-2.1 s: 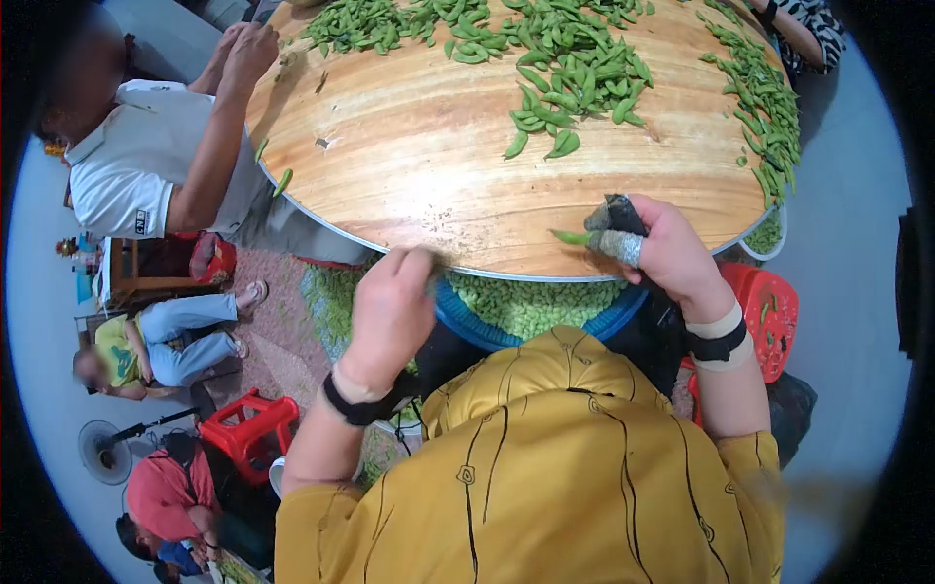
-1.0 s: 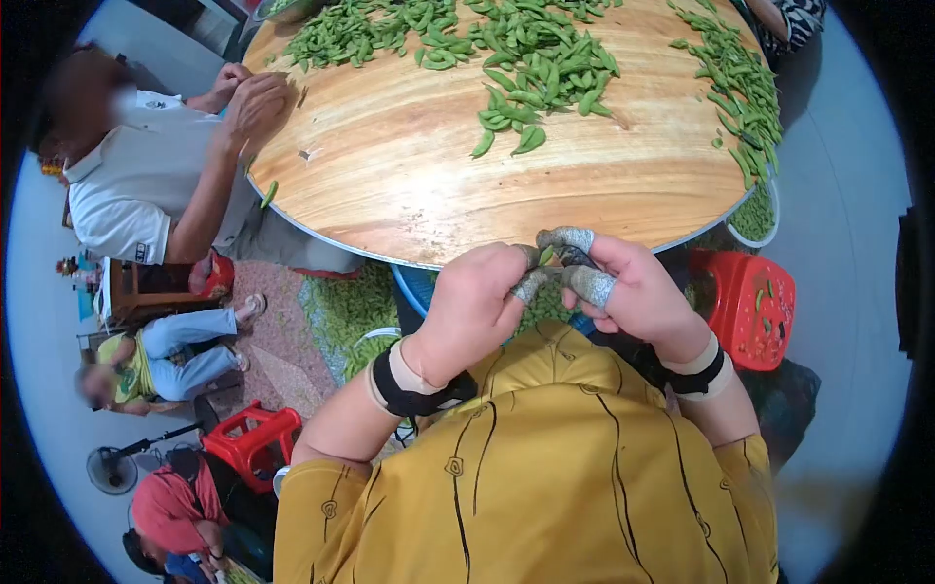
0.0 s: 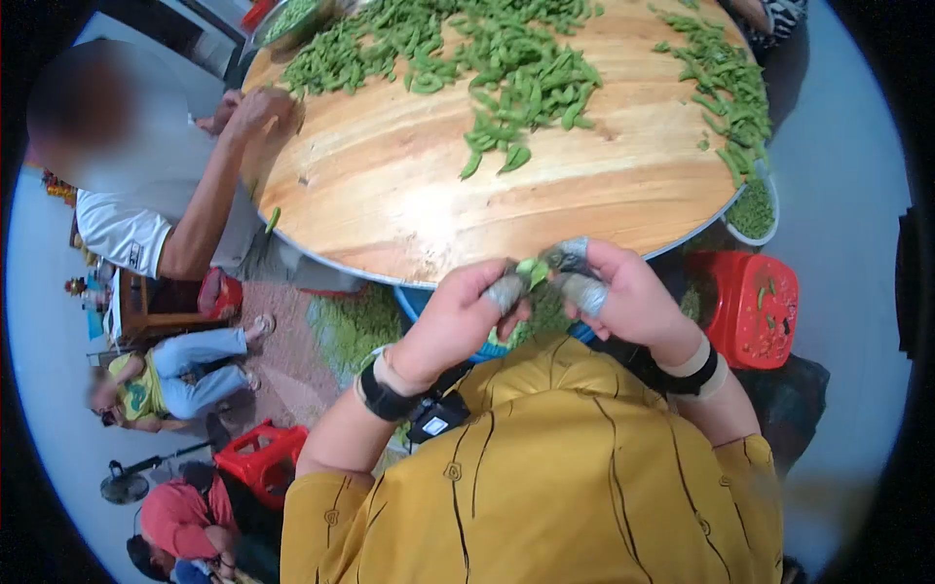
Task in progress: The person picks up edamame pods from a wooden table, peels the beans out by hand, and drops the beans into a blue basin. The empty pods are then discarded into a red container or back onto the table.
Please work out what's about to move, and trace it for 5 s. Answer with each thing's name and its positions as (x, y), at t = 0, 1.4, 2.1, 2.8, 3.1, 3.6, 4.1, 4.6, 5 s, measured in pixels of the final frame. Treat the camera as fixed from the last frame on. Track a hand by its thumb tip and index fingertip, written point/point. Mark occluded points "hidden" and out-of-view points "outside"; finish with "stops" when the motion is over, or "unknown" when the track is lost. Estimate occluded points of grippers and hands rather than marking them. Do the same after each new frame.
small black knife: (576, 267) (543, 153) (578, 220) (555, 264) (545, 276) (524, 318) (506, 161) (532, 175) (547, 225)
green edamame pod: (533, 272) (430, 335) hidden hidden hidden hidden hidden hidden hidden
green edamame pod: (519, 158) (519, 158) (544, 246) (536, 264) (524, 271) (461, 346) hidden hidden hidden
green edamame pod: (510, 155) (510, 155) (510, 155) (510, 155) (510, 155) (510, 155) (507, 176) (504, 200) (506, 217)
left hand: (521, 288)/(531, 296) (417, 339)/(424, 326) (524, 273)/(537, 268) (512, 282)/(522, 280) (488, 265)/(514, 277) (453, 345)/(444, 342) (442, 315)/(444, 295) (479, 235)/(476, 201) (490, 237)/(501, 228)
right hand: (564, 287)/(545, 272) (540, 171)/(547, 155) (554, 244)/(549, 224) (553, 278)/(525, 255) (535, 291)/(515, 262) (530, 329)/(527, 313) (509, 173)/(515, 163) (509, 197)/(524, 197) (541, 243)/(522, 222)

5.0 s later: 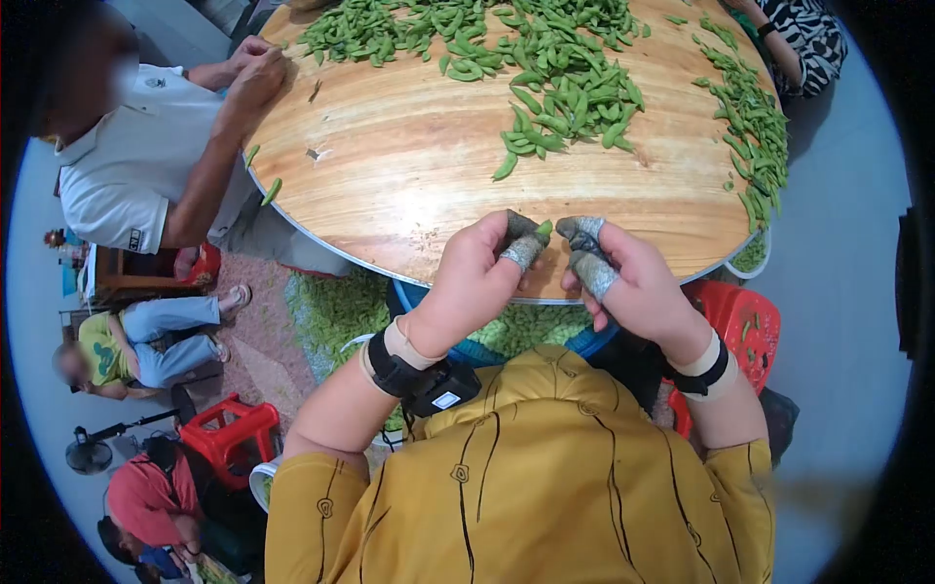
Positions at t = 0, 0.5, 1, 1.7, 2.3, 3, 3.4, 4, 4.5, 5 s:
small black knife: (590, 248) (591, 259) (604, 285) (580, 110) (596, 170) (612, 271) (610, 270) (604, 287) (574, 280) (616, 155)
green edamame pod: (544, 231) (570, 253) (570, 301) hidden hidden hidden hidden hidden hidden hidden
green edamame pod: hidden hidden hidden hidden hidden (570, 253) (572, 255) (565, 272) hidden hidden
left hand: (526, 250)/(538, 242) (551, 264)/(560, 260) (544, 287)/(561, 299) (418, 366)/(407, 345) (560, 242)/(583, 256) (552, 277)/(566, 280) (553, 277)/(565, 280) (546, 268)/(561, 283) (433, 371)/(417, 360) (520, 287)/(528, 275)
right hand: (582, 267)/(562, 240) (594, 280)/(565, 252) (581, 305)/(576, 285) (578, 123)/(589, 114) (579, 293)/(587, 274) (613, 293)/(576, 247) (612, 287)/(573, 250) (584, 297)/(573, 263) (566, 297)/(575, 281) (592, 172)/(599, 169)

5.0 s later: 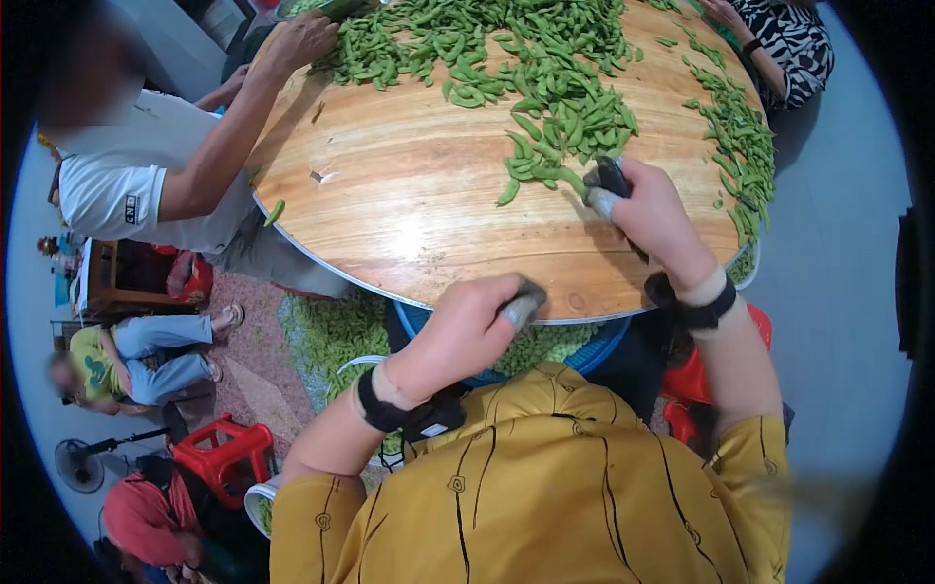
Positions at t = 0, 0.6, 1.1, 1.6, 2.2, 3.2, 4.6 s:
small black knife: (615, 181) (606, 266) (608, 271) (595, 282) (600, 295) (589, 340) (547, 170)
green edamame pod: (571, 180) (568, 246) (575, 264) (568, 281) (566, 305) hidden hidden
left hand: (527, 309)/(534, 297) (564, 269)/(576, 265) (571, 281)/(573, 275) (554, 303)/(545, 285) (555, 331)/(560, 324) (565, 383)/(571, 373) (527, 326)/(534, 312)
right hand: (593, 198)/(598, 195) (603, 283)/(575, 243) (604, 286)/(574, 257) (588, 299)/(566, 281) (579, 312)/(571, 292) (567, 362)/(567, 366) (542, 188)/(556, 176)

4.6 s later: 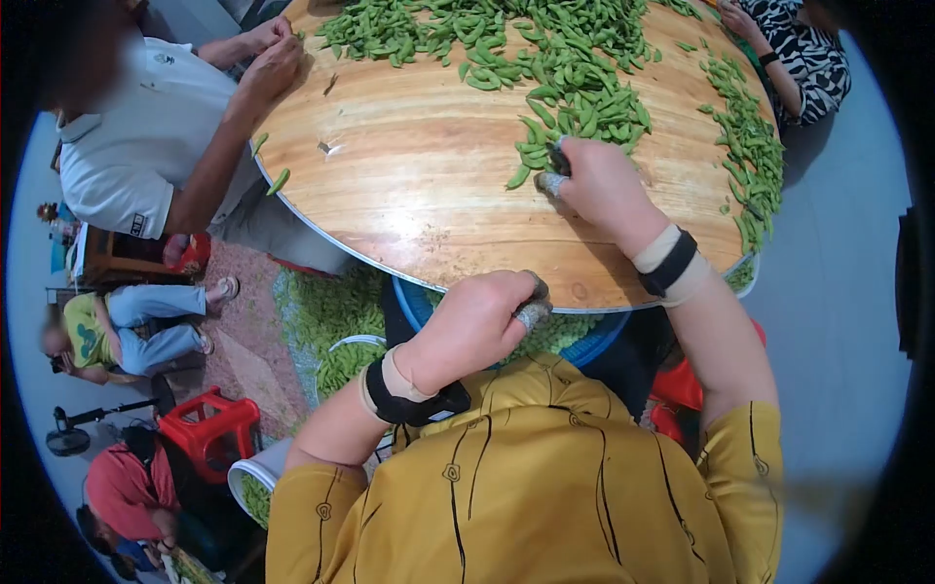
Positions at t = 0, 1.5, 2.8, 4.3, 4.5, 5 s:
small black knife: (560, 158) (626, 311) (614, 326) (602, 288) (584, 300) (554, 312)
green edamame pod: hidden (589, 280) (566, 252) (541, 266) (543, 279) (529, 330)
left hand: (529, 312)/(537, 298) (571, 288)/(580, 286) (542, 249)/(556, 248) (525, 290)/(535, 289) (521, 301)/(535, 297) (509, 337)/(519, 338)
right hand: (554, 175)/(569, 165) (620, 294)/(589, 274) (599, 278)/(574, 264) (590, 303)/(584, 284) (577, 317)/(577, 297) (547, 334)/(551, 314)

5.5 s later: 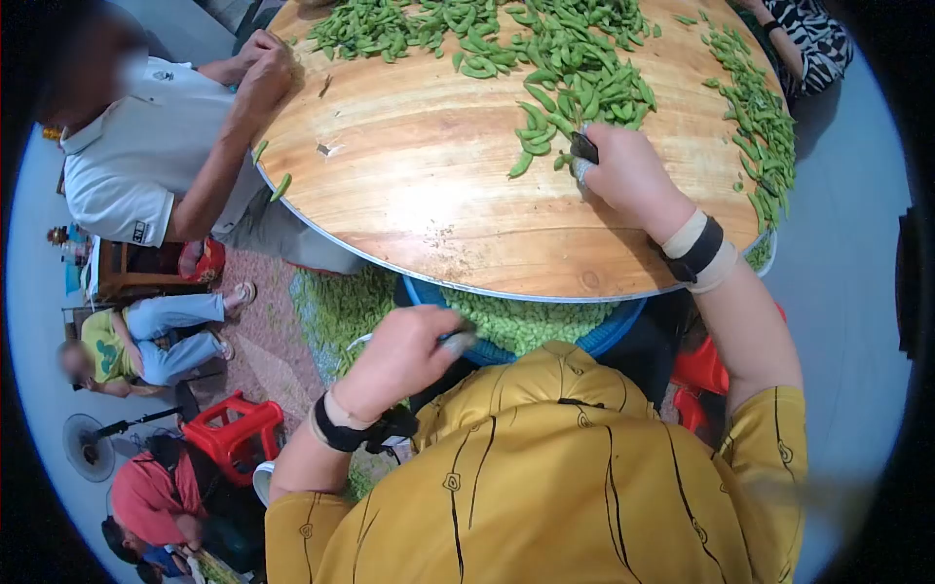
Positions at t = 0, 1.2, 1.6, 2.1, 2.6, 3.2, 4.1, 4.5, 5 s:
small black knife: (584, 147) (597, 278) (599, 271) (612, 316) (624, 318) (582, 288) (575, 317) (572, 327) (677, 237)
green edamame pod: (562, 159) (560, 258) (567, 265) (572, 271) (578, 283) (559, 271) hidden hidden hidden
left hand: (463, 342)/(454, 333) (546, 278)/(561, 270) (546, 281)/(554, 275) (543, 290)/(546, 272) (554, 276)/(575, 288) (533, 304)/(553, 296) (486, 241)/(494, 214) (526, 159)/(532, 147) (595, 184)/(601, 156)
right hand: (581, 162)/(593, 152) (592, 300)/(576, 257) (593, 290)/(564, 266) (590, 283)/(566, 277) (607, 290)/(583, 276) (595, 308)/(594, 284) (556, 354)/(550, 338) (581, 344)/(581, 325) (647, 248)/(637, 219)

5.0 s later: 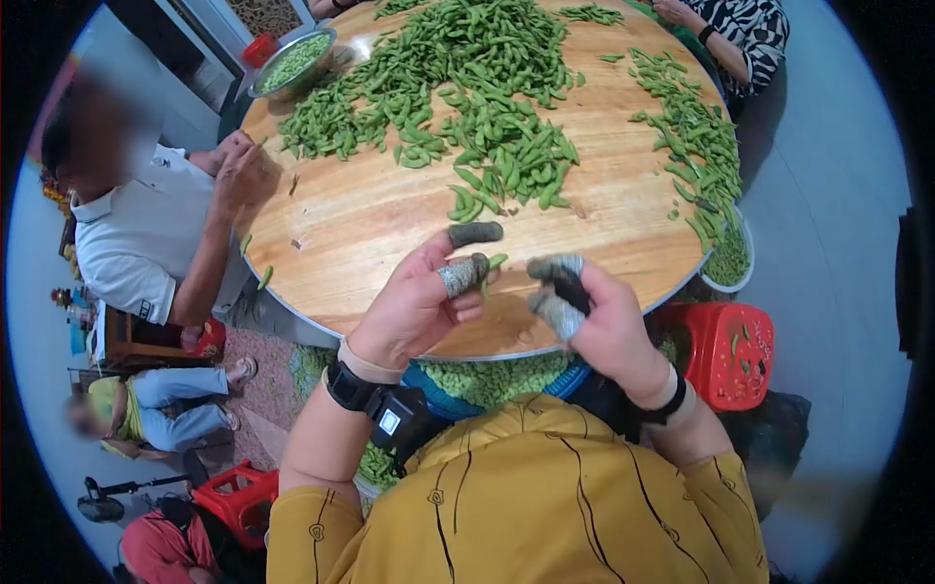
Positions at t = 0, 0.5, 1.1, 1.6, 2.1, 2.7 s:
small black knife: (571, 289) (553, 320) (539, 326) (535, 324) (538, 321) (503, 386)
green edamame pod: (494, 264) (499, 286) (504, 310) (508, 320) (510, 331) (427, 412)
left hand: (476, 263)/(493, 233) (493, 325)/(507, 324) (490, 329)/(504, 322) (485, 321)/(499, 326) (492, 322)/(504, 338) (424, 420)/(412, 415)
right hand: (541, 305)/(532, 280) (527, 328)/(527, 310) (544, 349)/(507, 299) (527, 345)/(500, 326) (519, 348)/(514, 333) (510, 398)/(514, 383)

